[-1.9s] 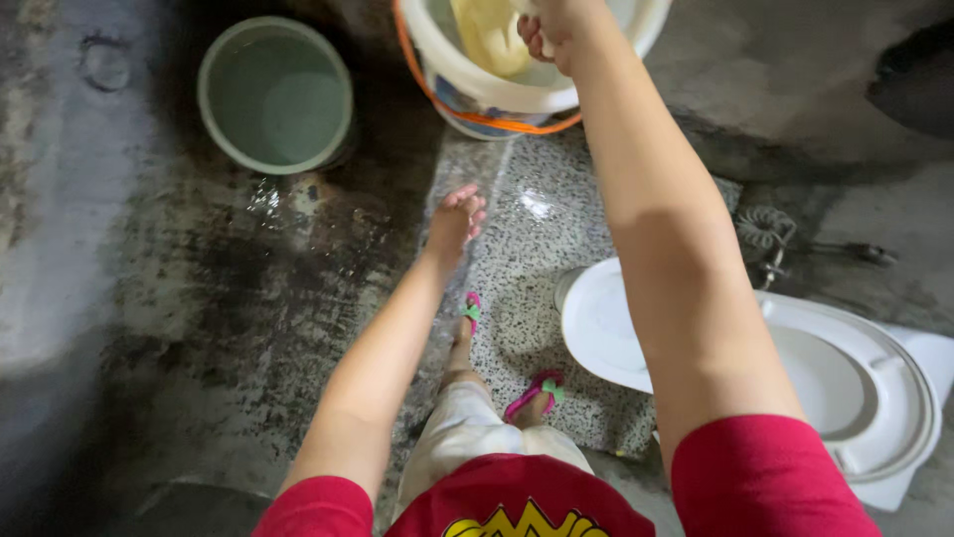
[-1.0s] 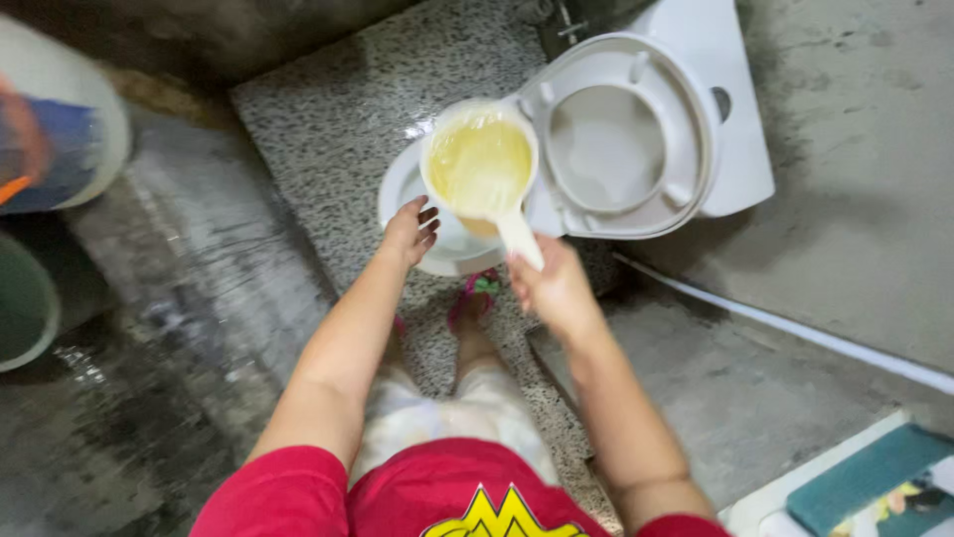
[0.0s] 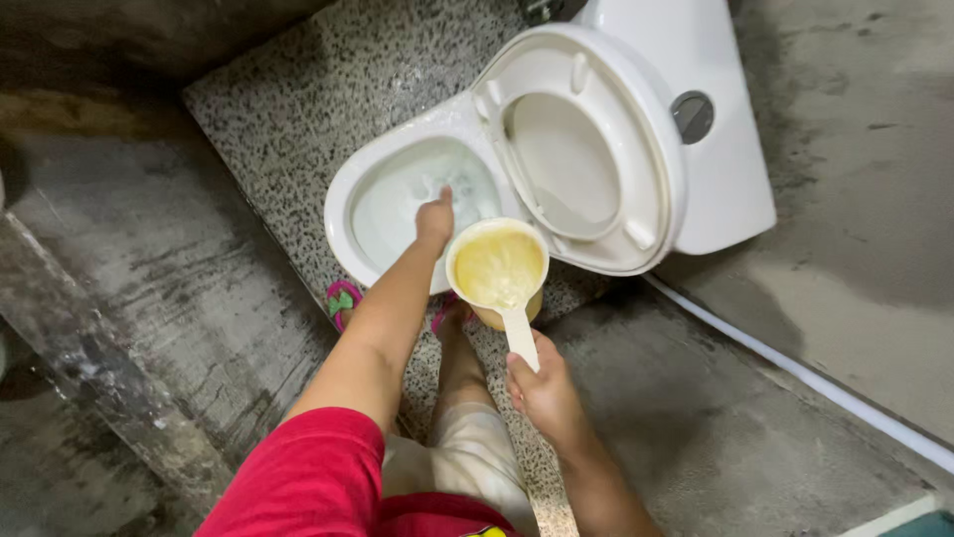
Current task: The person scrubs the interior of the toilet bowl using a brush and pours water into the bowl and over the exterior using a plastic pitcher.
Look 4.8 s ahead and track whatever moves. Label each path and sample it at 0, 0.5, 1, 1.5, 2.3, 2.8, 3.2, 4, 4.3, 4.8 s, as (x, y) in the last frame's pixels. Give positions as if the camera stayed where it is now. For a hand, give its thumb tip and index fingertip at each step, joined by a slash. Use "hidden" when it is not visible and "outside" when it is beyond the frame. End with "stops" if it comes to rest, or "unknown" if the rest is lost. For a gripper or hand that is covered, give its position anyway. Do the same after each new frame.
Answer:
yellowish plastic water dipper: (499, 274) (508, 177) (384, 227) (520, 296) (357, 226) (408, 139) (331, 247) outside outside hidden
left hand: (452, 193)/(453, 212) (487, 139)/(488, 140) (354, 211)/(350, 211) (505, 260)/(499, 230) (341, 219)/(336, 176) (447, 136)/(437, 107) (362, 249)/(354, 239) (106, 252)/(110, 241) (55, 283)/(49, 268) (119, 275)/(116, 260)
right hand: (509, 355)/(509, 332) (487, 269)/(509, 236) (400, 290)/(403, 269) (504, 375)/(517, 359) (359, 296)/(370, 271) (409, 238)/(412, 212) (376, 319)/(369, 294) outside outside unknown

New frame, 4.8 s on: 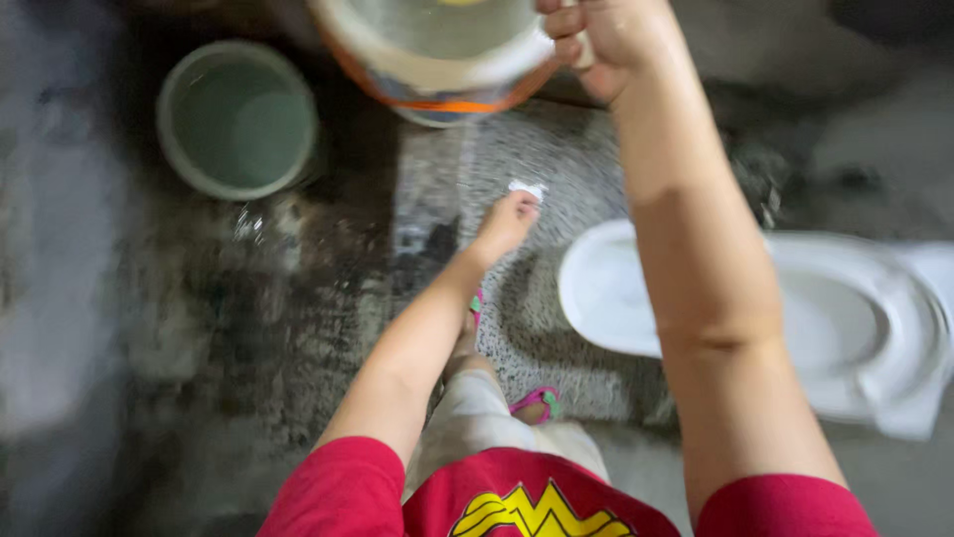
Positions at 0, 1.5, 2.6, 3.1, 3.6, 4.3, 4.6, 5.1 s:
yellowish plastic water dipper: hidden (703, 427) (666, 443) (619, 395) (644, 312) (623, 160) (740, 166) (636, 161)
left hand: (535, 212)/(533, 201) (649, 343)/(648, 333) (569, 326)/(558, 312) (544, 321)/(547, 328) (553, 249)/(551, 254) (601, 210)/(599, 214) (641, 218)/(641, 221) (536, 222)/(532, 219)

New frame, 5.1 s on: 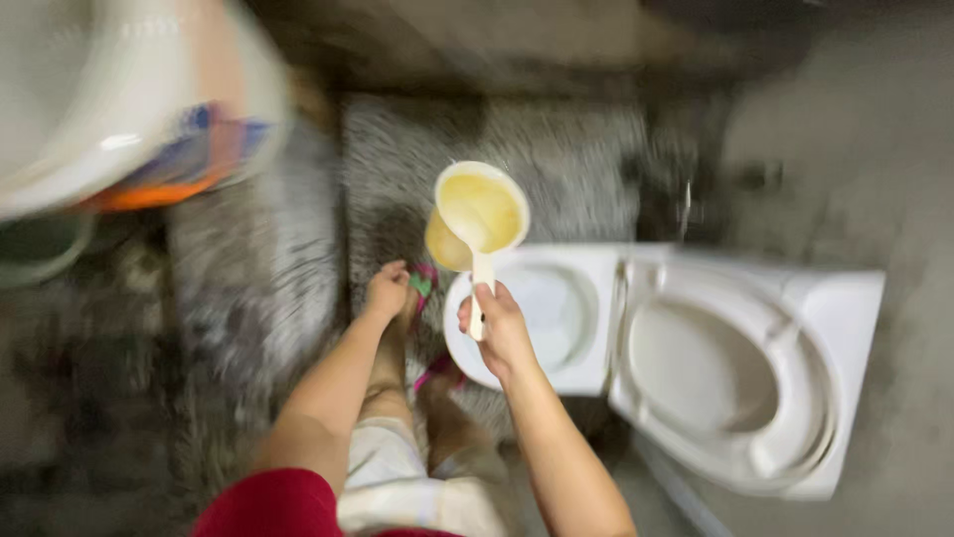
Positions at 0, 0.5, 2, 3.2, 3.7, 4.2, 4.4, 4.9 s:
yellowish plastic water dipper: (475, 218) outside (464, 147) (520, 171) (528, 192) (451, 222) (499, 229) (799, 333)
left hand: (411, 269)/(409, 264) (373, 253)/(366, 233) (477, 202)/(495, 207) (529, 189)/(525, 185) (496, 230)/(493, 227) (452, 264)/(433, 260) (498, 276)/(486, 265) (733, 384)/(725, 345)
right hand: (482, 285)/(471, 285) (48, 76)/(44, 36) (474, 256)/(467, 249) (523, 213)/(524, 210) (493, 230)/(496, 228) (499, 263)/(502, 259) (549, 236)/(544, 231) (798, 340)/(781, 310)

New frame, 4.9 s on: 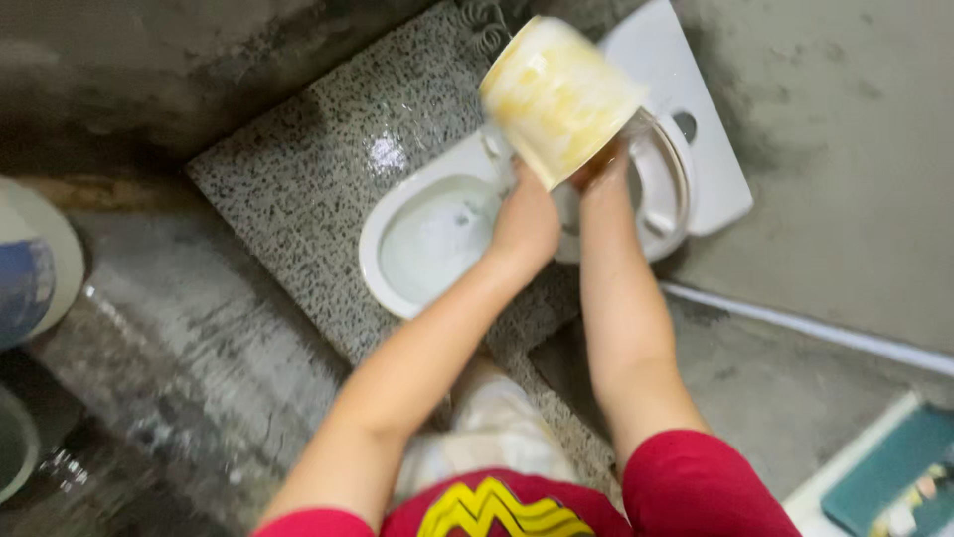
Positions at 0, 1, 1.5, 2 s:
yellowish plastic water dipper: (560, 101) (256, 299) outside outside
left hand: (541, 184)/(524, 156) (309, 304)/(352, 292) outside/(16, 410) outside
right hand: (606, 107)/(575, 91) (344, 382)/(353, 378) (40, 512)/(51, 480) outside

